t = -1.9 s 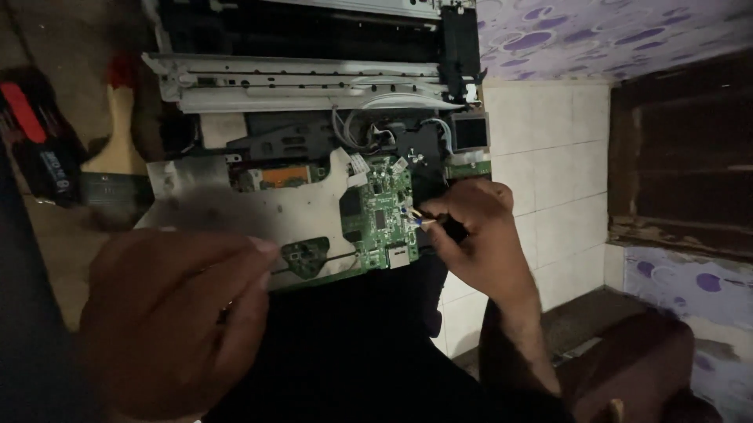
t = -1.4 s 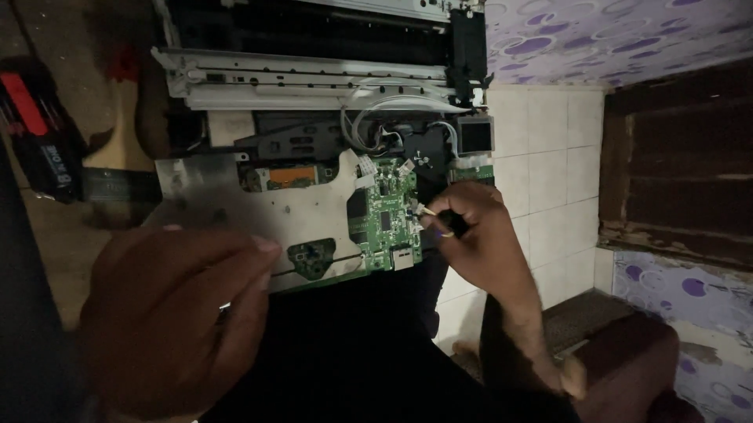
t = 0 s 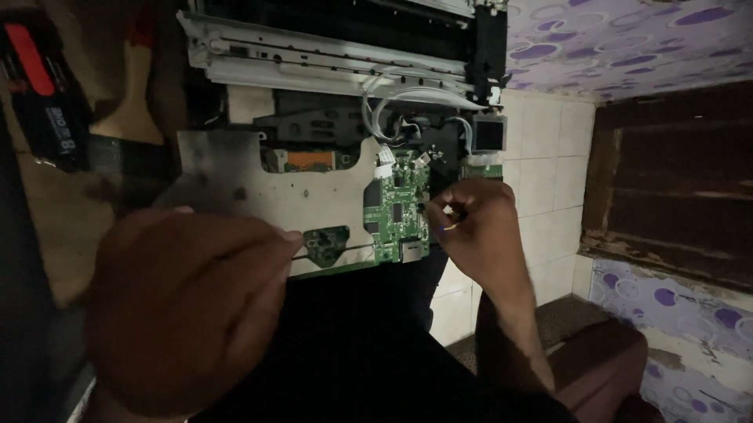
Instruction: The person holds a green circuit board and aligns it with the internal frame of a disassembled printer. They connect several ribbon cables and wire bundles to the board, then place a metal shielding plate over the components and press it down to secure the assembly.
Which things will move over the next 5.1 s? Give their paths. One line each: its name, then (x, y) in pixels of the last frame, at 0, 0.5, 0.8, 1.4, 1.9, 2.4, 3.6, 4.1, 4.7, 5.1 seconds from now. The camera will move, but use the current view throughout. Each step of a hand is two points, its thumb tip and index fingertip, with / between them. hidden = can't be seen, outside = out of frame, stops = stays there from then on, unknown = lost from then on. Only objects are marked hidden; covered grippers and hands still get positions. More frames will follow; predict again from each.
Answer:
yellow wire bundle with connectors: (451, 220) (448, 224) (449, 223) (447, 219) (437, 210) (430, 206) (439, 214) (434, 205) stops
left hand: (286, 265)/(297, 248) (289, 285)/(297, 255) (287, 274)/(297, 257) (287, 278)/(292, 259) (281, 285)/(285, 250) (274, 275)/(279, 249) (265, 277)/(270, 250) (259, 276)/(262, 250) (262, 267)/(269, 249) (257, 266)/(263, 247)
right hand: (430, 207)/(436, 221) (440, 240)/(451, 201) (450, 241)/(447, 225) (444, 239)/(453, 232) (440, 222)/(442, 220) (428, 214)/(432, 209) (442, 210)/(443, 199) (430, 200)/(436, 202) (434, 201)/(436, 212) (432, 198)/(434, 210)

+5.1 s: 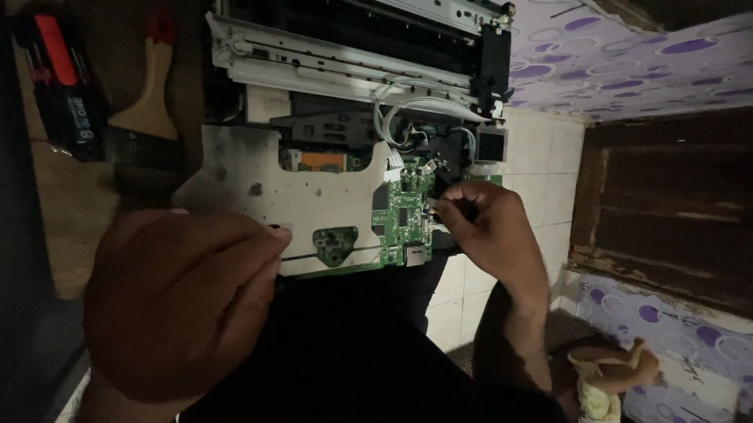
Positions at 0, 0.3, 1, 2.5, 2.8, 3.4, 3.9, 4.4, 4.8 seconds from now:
metal shielding plate: (294, 200) (294, 199) (294, 200) (300, 206) (355, 216) (376, 216) (371, 218) (369, 213) (376, 215)
left hand: (276, 257)/(282, 238) (271, 257)/(280, 239) (270, 258)/(280, 241) (188, 217)/(168, 180) (262, 223)/(254, 194) (302, 232)/(290, 203) (297, 230)/(288, 210) (379, 301)/(407, 199) (364, 283)/(408, 193)
right hand: (438, 203)/(439, 214) (440, 204)/(437, 212) (433, 203)/(441, 221) (349, 278)/(360, 231) (398, 281)/(416, 246) (421, 269)/(433, 237) (406, 273)/(419, 244) (418, 271)/(435, 238) (426, 269)/(437, 247)

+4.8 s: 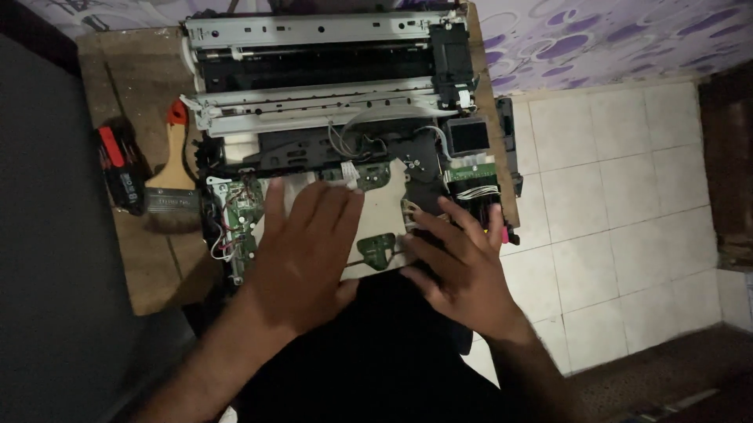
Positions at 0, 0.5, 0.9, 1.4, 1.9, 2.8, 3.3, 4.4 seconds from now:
left hand: (348, 288)/(356, 196) (342, 289)/(348, 193) (336, 291)/(349, 198) (333, 289)/(346, 206) (337, 289)/(347, 207) (245, 276)/(210, 197) (251, 272)/(187, 183) (286, 271)/(203, 173)
right hand: (404, 269)/(404, 244) (403, 268)/(404, 250) (400, 269)/(404, 259) (421, 206)/(416, 169) (410, 184)/(393, 164) (423, 280)/(419, 255) (380, 295)/(375, 265) (319, 279)/(297, 280)

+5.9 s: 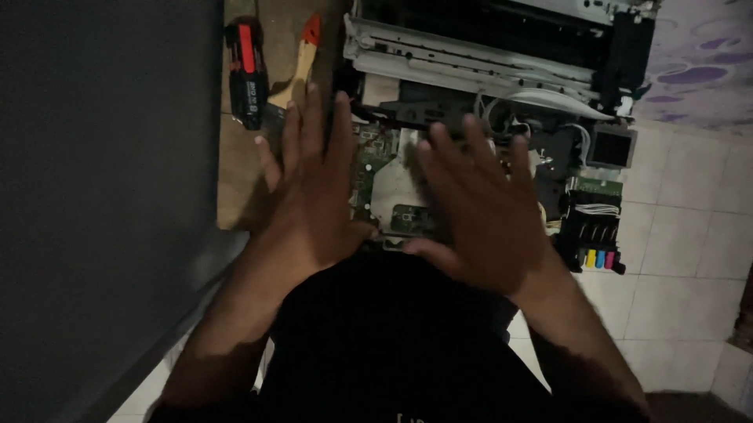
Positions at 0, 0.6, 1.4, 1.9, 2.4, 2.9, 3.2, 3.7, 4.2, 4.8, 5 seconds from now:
left hand: (378, 231)/(342, 98) (382, 232)/(335, 105) (383, 235)/(327, 105) (372, 227)/(331, 100) (373, 230)/(325, 103) (371, 232)/(320, 106) stops
right hand: (403, 250)/(425, 147) (395, 246)/(420, 145) (479, 315)/(488, 232) (501, 308)/(515, 238) (519, 239)/(552, 153) (562, 170)/(557, 160) (543, 162)/(542, 156) (544, 162)/(544, 150) (556, 155)/(559, 145) (548, 150)/(547, 151) (566, 154)/(561, 154)

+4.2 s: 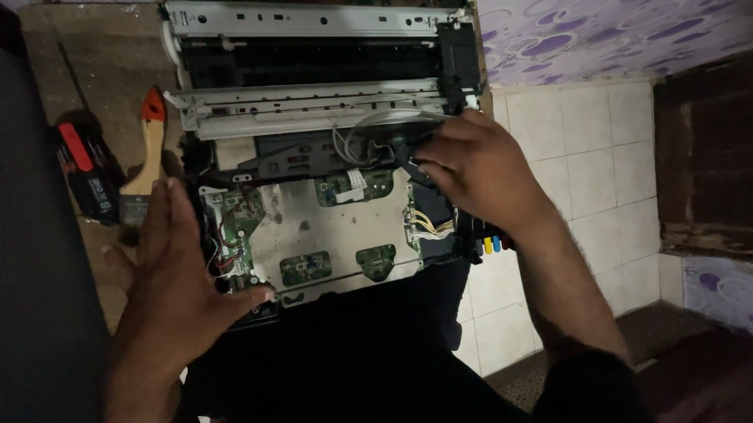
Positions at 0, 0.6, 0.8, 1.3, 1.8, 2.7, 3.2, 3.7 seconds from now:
small silver screw: hidden hidden (421, 162) (417, 183) (413, 185) (412, 188) hidden hidden
left hand: (272, 292)/(169, 182) (272, 292)/(170, 184) (272, 290)/(171, 184) (272, 292)/(174, 188) (270, 292)/(171, 187) (271, 291)/(169, 188) (171, 252)/(55, 180) (152, 211)/(71, 170)
right hand: (418, 166)/(418, 157) (413, 162)/(412, 163) (424, 165)/(419, 166) (423, 185)/(424, 183) (416, 186)/(420, 187) (415, 191)/(412, 189) (446, 195)/(443, 184) (457, 218)/(459, 204)

